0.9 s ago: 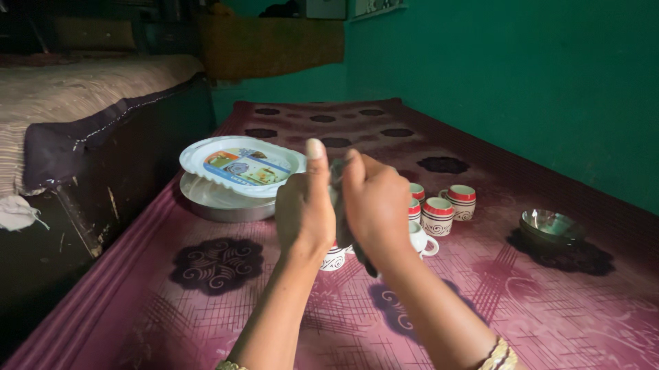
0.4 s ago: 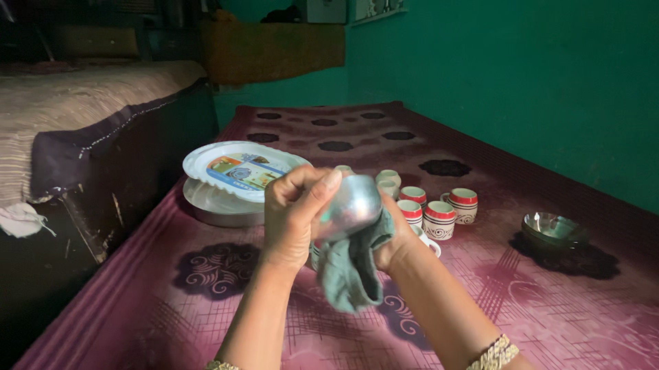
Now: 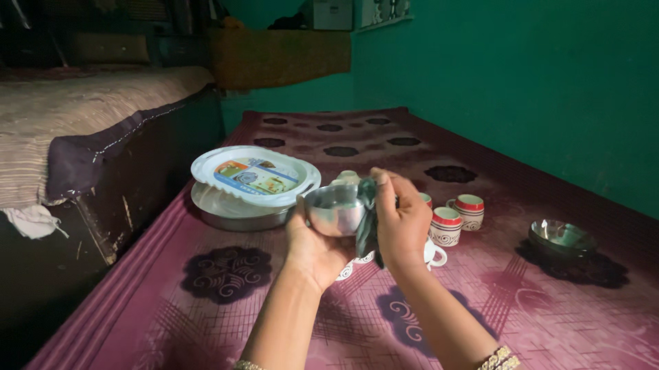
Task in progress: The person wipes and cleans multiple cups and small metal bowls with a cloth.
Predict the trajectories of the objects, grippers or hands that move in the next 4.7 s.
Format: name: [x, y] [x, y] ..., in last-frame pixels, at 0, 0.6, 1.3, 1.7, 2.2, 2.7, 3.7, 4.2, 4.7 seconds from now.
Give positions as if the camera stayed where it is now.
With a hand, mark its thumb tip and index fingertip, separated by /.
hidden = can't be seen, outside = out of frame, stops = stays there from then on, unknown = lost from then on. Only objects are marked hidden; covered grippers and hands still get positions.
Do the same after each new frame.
small steel bowl: [335, 210] [299, 227] [332, 214] [341, 200] [314, 222] [336, 201] [290, 218] [315, 200] [306, 198]
grey-green cloth: [368, 218] [312, 231] [336, 239] [349, 241] [318, 232] [324, 255] [296, 208] [319, 256] [321, 223]
left hand: [296, 195]/[343, 192] [279, 190]/[312, 192] [332, 175]/[338, 183] [350, 186]/[344, 163] [313, 180]/[327, 191] [336, 172]/[337, 173] [275, 173]/[301, 186] [299, 175]/[299, 184] [283, 171]/[312, 185]
right hand: [388, 176]/[375, 178] [312, 212]/[312, 180] [313, 252]/[318, 230] [371, 175]/[341, 187] [303, 267]/[304, 221] [331, 227]/[319, 233] [296, 258]/[285, 224] [321, 200]/[310, 217] [325, 208]/[329, 217]

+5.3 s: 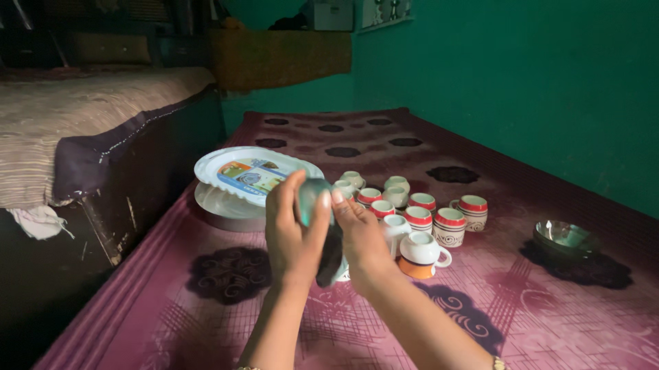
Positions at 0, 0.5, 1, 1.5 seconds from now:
grey-green cloth: [331, 255] [316, 247] [323, 267] [321, 279]
left hand: [327, 196]/[301, 172] [295, 184]/[312, 198] [304, 192]/[293, 184] [293, 192]/[296, 189]
right hand: [342, 194]/[323, 204] [320, 222]/[327, 235] [326, 207]/[311, 218] [313, 211]/[301, 224]

